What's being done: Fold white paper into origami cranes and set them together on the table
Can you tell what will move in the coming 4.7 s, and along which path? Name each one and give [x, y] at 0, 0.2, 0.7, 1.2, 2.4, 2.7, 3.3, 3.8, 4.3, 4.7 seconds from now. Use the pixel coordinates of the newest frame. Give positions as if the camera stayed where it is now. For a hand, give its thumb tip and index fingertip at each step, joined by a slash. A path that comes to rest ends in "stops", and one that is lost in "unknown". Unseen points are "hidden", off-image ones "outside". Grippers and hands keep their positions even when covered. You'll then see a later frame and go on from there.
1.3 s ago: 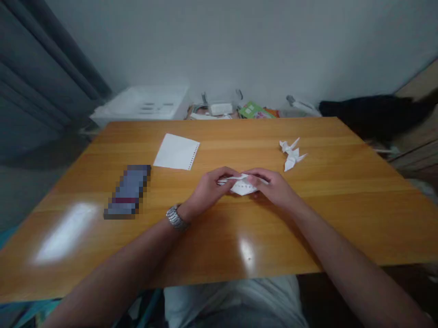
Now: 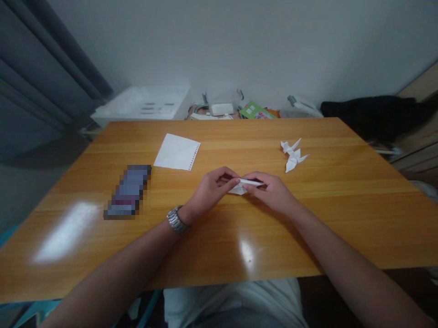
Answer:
partly folded white origami paper: [241, 186] [241, 186] [241, 187] [242, 185] [239, 185] [239, 187] [238, 189] [236, 191] [234, 197] [235, 197]

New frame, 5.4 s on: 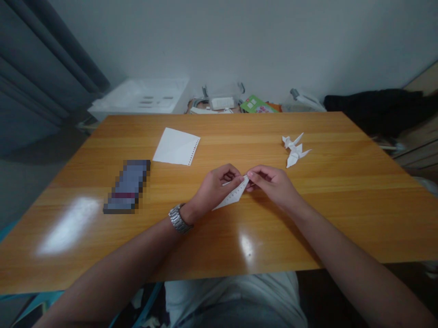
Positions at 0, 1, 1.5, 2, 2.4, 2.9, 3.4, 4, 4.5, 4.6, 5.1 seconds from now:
partly folded white origami paper: [234, 192] [239, 182] [240, 181] [239, 179] [236, 178] [237, 186] [240, 175] [245, 179] stops
left hand: [246, 178]/[240, 181] [241, 173]/[238, 177] [242, 175]/[239, 177] [238, 172]/[236, 175] [235, 170]/[233, 170] [241, 179]/[240, 173] [235, 166]/[233, 169] [234, 164]/[231, 167] [228, 159]/[234, 164] [239, 168]/[237, 167] [236, 168]/[233, 171]
right hand: [247, 175]/[246, 179] [253, 168]/[254, 171] [249, 174]/[249, 176] [250, 172]/[246, 173] [250, 173]/[243, 174] [241, 185]/[237, 189] [246, 176]/[243, 181] [248, 173]/[245, 175] stops

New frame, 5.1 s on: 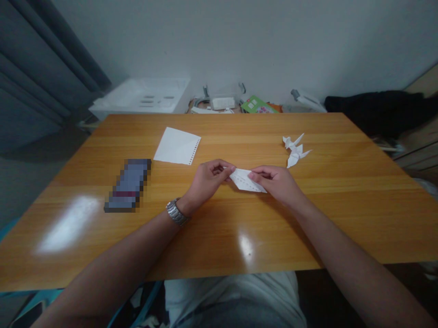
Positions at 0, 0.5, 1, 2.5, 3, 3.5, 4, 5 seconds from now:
left hand: [237, 168]/[234, 171] [236, 174]/[234, 175] [239, 189]/[244, 180] [243, 195]/[246, 180] [242, 198]/[246, 180] [233, 200]/[235, 179] [246, 187]/[245, 169] [245, 192]/[247, 172]
right hand: [248, 175]/[246, 176] [247, 177]/[242, 175] [250, 173]/[244, 171] [263, 178]/[262, 161] [249, 194]/[246, 171] unknown

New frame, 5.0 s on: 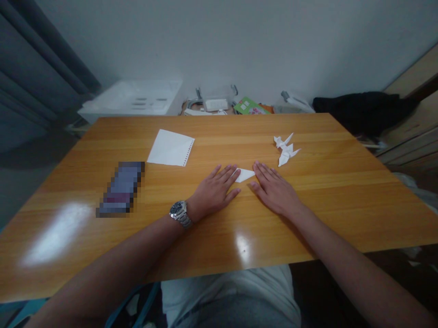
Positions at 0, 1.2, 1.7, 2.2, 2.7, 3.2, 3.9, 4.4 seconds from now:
partly folded white origami paper: [242, 175] [235, 174] [235, 175] [236, 175] [235, 179] stops
left hand: [239, 191]/[240, 172] [220, 193]/[224, 175] [225, 183]/[222, 172] [229, 183]/[232, 175] [230, 186]/[233, 179] [231, 186]/[233, 181] [232, 183]/[230, 182] [230, 180]/[228, 182]
right hand: [250, 184]/[253, 166] [243, 191]/[242, 170] [241, 180]/[239, 172] [245, 179]/[238, 173] [241, 182]/[237, 177] [239, 184]/[236, 186] [238, 182]/[236, 183] [237, 179]/[238, 181]

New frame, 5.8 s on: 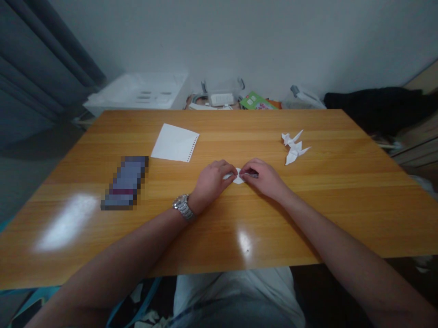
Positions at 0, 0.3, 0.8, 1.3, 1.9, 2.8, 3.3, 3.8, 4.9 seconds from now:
left hand: [235, 176]/[236, 176] [235, 187]/[239, 180] [234, 186]/[239, 179] [230, 186]/[236, 181] [231, 188]/[237, 179] [228, 183]/[234, 175] [224, 183]/[233, 176] [224, 186]/[234, 181] [223, 177]/[226, 171]
right hand: [242, 175]/[241, 176] [241, 175]/[241, 176] [241, 176]/[240, 170] [244, 175]/[241, 169] [243, 176]/[241, 169] [245, 178]/[240, 173] [243, 183]/[236, 179] [242, 184]/[236, 178] [243, 181]/[233, 172]

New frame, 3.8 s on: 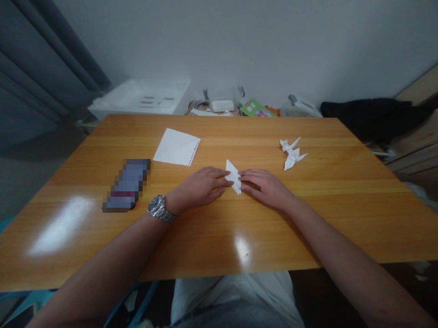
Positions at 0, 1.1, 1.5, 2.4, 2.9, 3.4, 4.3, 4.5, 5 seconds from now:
left hand: [224, 190]/[234, 185] [223, 181]/[227, 175] [228, 185]/[231, 178] [233, 186]/[232, 186] [233, 181]/[232, 181] [232, 180]/[233, 180] [231, 188]/[234, 185] stops

